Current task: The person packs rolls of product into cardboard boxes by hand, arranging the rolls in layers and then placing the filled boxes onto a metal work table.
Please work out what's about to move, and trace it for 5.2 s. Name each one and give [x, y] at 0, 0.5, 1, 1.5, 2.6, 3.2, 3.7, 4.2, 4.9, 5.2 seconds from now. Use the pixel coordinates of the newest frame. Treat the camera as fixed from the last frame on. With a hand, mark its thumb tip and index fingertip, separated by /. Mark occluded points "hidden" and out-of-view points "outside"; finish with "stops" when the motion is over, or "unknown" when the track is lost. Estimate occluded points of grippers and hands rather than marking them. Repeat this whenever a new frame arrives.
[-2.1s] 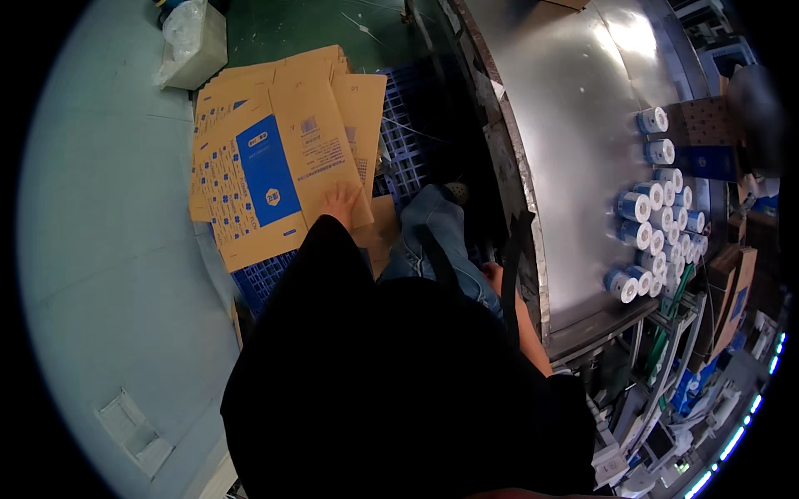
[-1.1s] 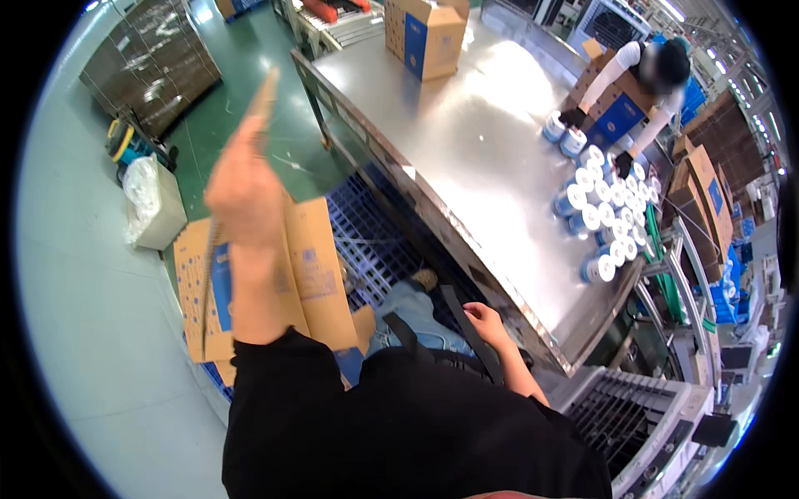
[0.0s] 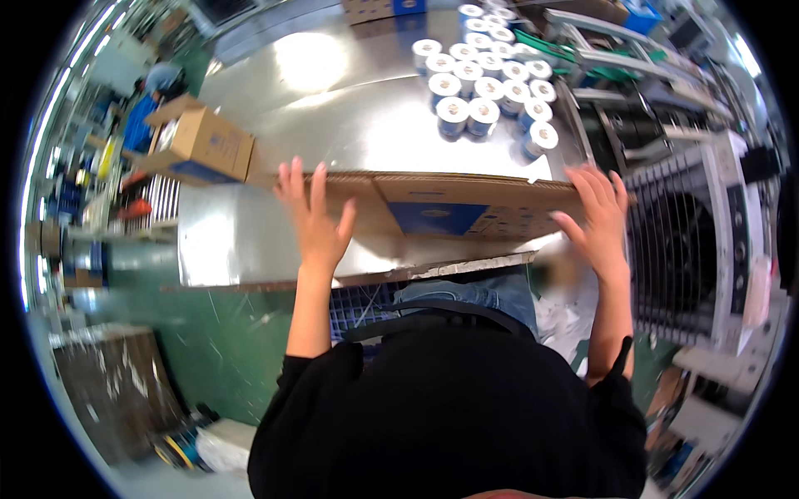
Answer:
brown cardboard box with blue print: [443, 206] [430, 192] [421, 173] [412, 179] [461, 188] [435, 181] [453, 195] [427, 232] [435, 249] [435, 249]
left hand: [342, 202]/[319, 169] [308, 202]/[302, 211] [374, 237]/[389, 213] [356, 116]/[355, 91] [355, 212]/[365, 211] [351, 181]/[351, 180] [360, 192]/[349, 190] [433, 147]/[424, 109] [465, 152]/[462, 142] [463, 135]/[475, 128]
right hand: [567, 202]/[586, 168] [589, 177]/[613, 192] [471, 171]/[495, 190] [511, 191]/[512, 156] [440, 133]/[432, 123] [528, 143]/[552, 112] [566, 193]/[581, 184] [532, 219]/[534, 209] [560, 169]/[563, 167] [539, 160]/[534, 137]

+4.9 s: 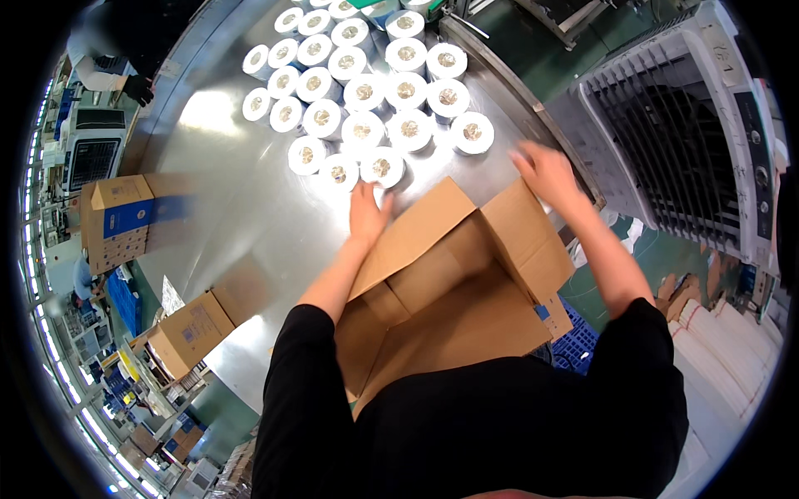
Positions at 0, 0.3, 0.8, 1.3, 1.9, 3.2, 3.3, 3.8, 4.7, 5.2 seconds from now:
pair of wrapped paper rolls: [361, 171] [361, 165] [305, 147] [355, 316] [344, 328] stops
pair of wrapped paper rolls: [459, 115] [462, 115] [492, 92] [406, 324] [383, 296] [367, 304] stops
pair of wrapped paper rolls: hidden hidden hidden hidden hidden [220, 275] [247, 334] [407, 277] [384, 285] [384, 285]
pair of wrapped paper rolls: hidden hidden hidden hidden hidden [440, 101] [435, 93] [446, 279] [408, 265] [408, 265]
pair of wrapped paper rolls: hidden hidden hidden hidden hidden hidden hidden hidden [300, 140] [288, 164]
pair of wrapped paper rolls: hidden hidden hidden hidden hidden hidden hidden hidden [364, 109] [369, 126]
left hand: [389, 197]/[379, 184] [375, 168]/[382, 149] [285, 175]/[275, 156] [366, 318]/[358, 307] [356, 319]/[356, 311] [208, 281]/[209, 256] [235, 295]/[236, 268] [420, 271]/[418, 259] [312, 155]/[299, 135] [283, 167]/[274, 158]
right hand: [510, 164]/[513, 152] [477, 134]/[456, 105] [518, 108]/[512, 71] [452, 312]/[416, 285] [403, 298]/[380, 274] [464, 106]/[463, 70] [469, 100]/[467, 60] [475, 288]/[443, 262] [383, 130]/[383, 91] [375, 134]/[376, 110]

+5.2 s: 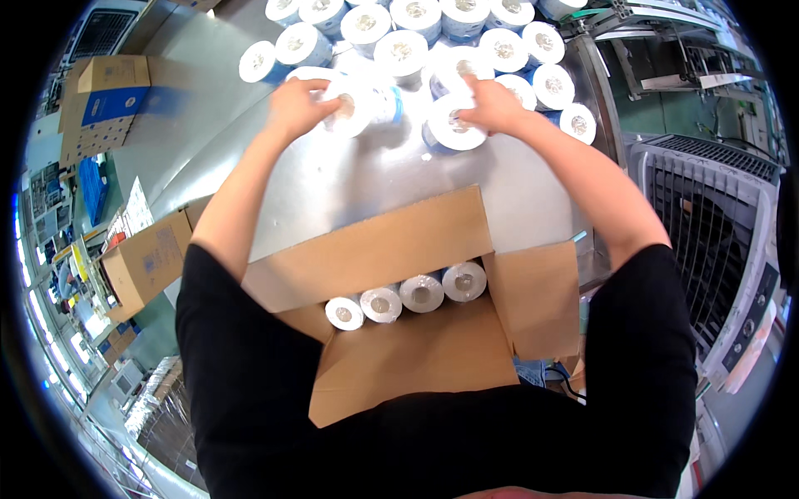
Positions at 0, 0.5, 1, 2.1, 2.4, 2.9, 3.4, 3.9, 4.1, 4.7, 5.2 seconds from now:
pair of wrapped paper rolls: [340, 100] [336, 360] [312, 323] [306, 311] stops
pair of wrapped paper rolls: [458, 100] [436, 332] [350, 316] [350, 305] stops
pair of wrapped paper rolls: hidden hidden hidden [297, 92] [399, 365] [382, 289] [383, 286] [414, 303] stops
pair of wrapped paper rolls: hidden hidden hidden [487, 87] [513, 92] [423, 322] [433, 288] [466, 292] stops
pair of wrapped paper rolls: hidden hidden hidden hidden hidden hidden [535, 117] [535, 117] [534, 114] [492, 109] [341, 370]
pair of wrapped paper rolls: hidden hidden hidden hidden hidden hidden hidden hidden hidden [552, 108] [575, 128]
left hand: [336, 102]/[324, 86] [316, 372]/[311, 349] [320, 336]/[321, 320] [269, 119]/[278, 95] [358, 353]/[367, 325] [406, 296]/[405, 269] [387, 307]/[391, 288] [472, 158]/[475, 137] [521, 138]/[521, 111] [459, 97]/[446, 69] [298, 372]/[291, 345]
right hand: [463, 113]/[471, 86] [499, 366]/[474, 329] [367, 345]/[349, 308] [491, 105]/[489, 70] [537, 126]/[550, 71] [449, 361]/[422, 341] [441, 308]/[431, 278] [513, 239]/[521, 209] [562, 149]/[585, 140] [558, 127]/[555, 91] [585, 152]/[592, 112]

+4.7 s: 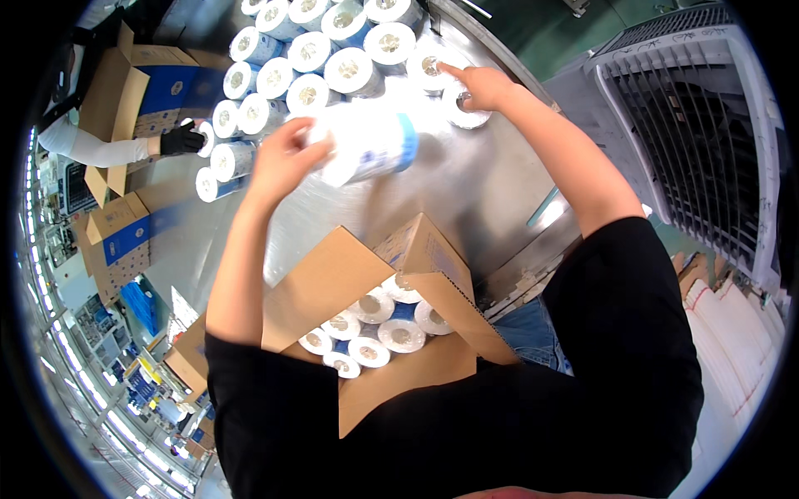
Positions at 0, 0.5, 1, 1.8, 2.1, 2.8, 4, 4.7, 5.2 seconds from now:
brown cardboard box with blue print: [381, 318] [381, 318] [381, 318] [381, 318] [381, 318] [381, 318] [381, 318] [337, 290] [346, 308]
pair of wrapped paper rolls: [356, 141] [332, 393] [319, 373] [320, 376] [320, 376] [320, 376] [320, 376] hidden hidden
pair of wrapped paper rolls: [449, 85] [449, 104] [353, 399] [338, 365] [338, 365] [338, 365] [338, 365] hidden hidden
pair of wrapped paper rolls: [221, 172] [221, 172] [221, 172] [226, 169] [230, 184] [369, 374] [374, 328] hidden hidden
pair of wrapped paper rolls: hidden hidden [375, 73] [375, 73] [403, 71] [469, 111] [415, 310] hidden hidden
left hand: [324, 150]/[312, 127] [306, 400]/[298, 381] [331, 376]/[329, 367] [232, 155]/[217, 154] [232, 177]/[219, 175] [342, 383]/[338, 360] [345, 358]/[329, 337] [305, 338]/[280, 336] [368, 345]/[330, 335]
right hand: [469, 99]/[447, 66] [476, 120]/[466, 74] [389, 397]/[353, 370] [431, 85]/[434, 48] [418, 86]/[411, 45] [490, 134]/[503, 82] [407, 320]/[379, 301] [387, 276]/[390, 249] [400, 309]/[393, 267]

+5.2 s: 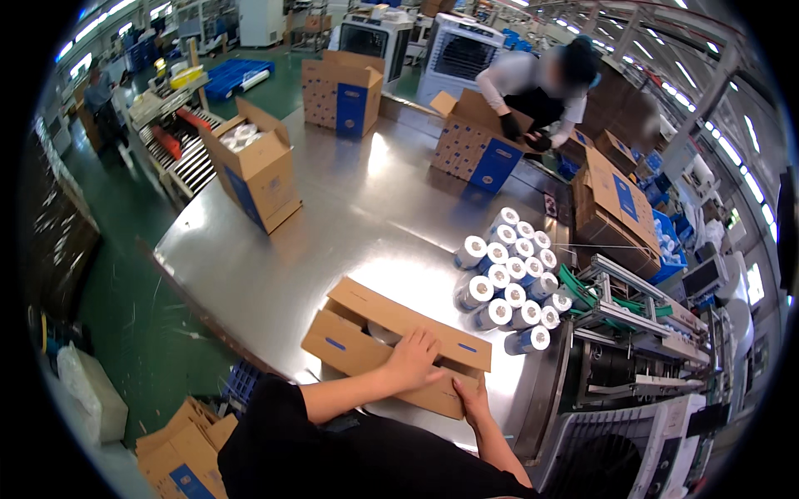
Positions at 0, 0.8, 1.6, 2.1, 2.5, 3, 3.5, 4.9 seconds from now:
brown cardboard box with blue print: [399, 347] [208, 210] stops
brown cardboard box with blue print: [181, 464] [181, 464] [181, 464] [181, 464] outside outside [269, 441] [434, 383]
left hand: [441, 367]/[435, 340] [281, 349]/[267, 325] outside [297, 487]/[300, 483] outside/[292, 498] outside outside/[403, 498] [353, 324]/[368, 323]
right hand: [454, 380]/[465, 365] [417, 406]/[415, 407] [448, 459]/[452, 454] unknown

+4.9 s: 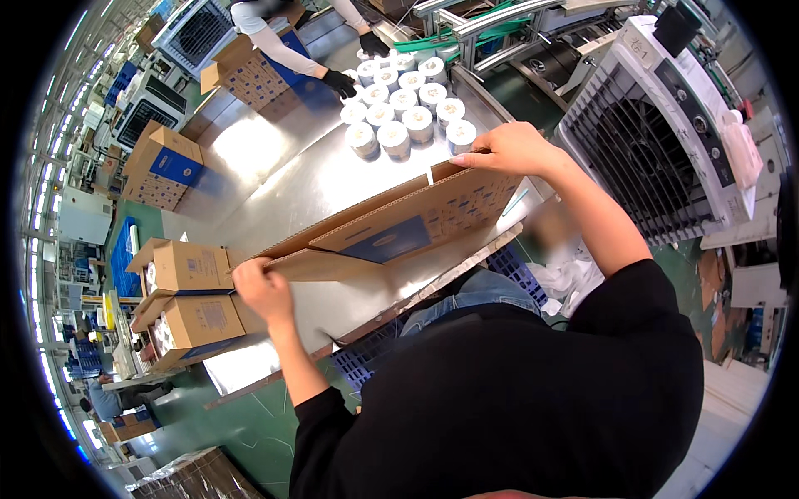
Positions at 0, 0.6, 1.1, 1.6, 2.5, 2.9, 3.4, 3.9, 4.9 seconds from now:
brown cardboard box with blue print: [381, 231] [405, 211] [385, 188] [430, 196] [352, 243] [446, 184] [400, 203] [405, 179] [400, 186]
left hand: [268, 272]/[269, 261] [345, 260]/[350, 250] [385, 260]/[367, 265] [306, 176]/[290, 157] [248, 268]/[244, 264] [335, 255]/[339, 254] [305, 244]/[296, 238] [307, 263]/[298, 264] [315, 217]/[312, 216]
right hand: [463, 163]/[489, 160] [448, 227]/[480, 208] [441, 135]/[444, 158] [468, 177]/[454, 152] [437, 210]/[425, 219] [352, 203]/[351, 174] [386, 174]/[388, 149] [505, 172]/[516, 141] [496, 232]/[521, 235]

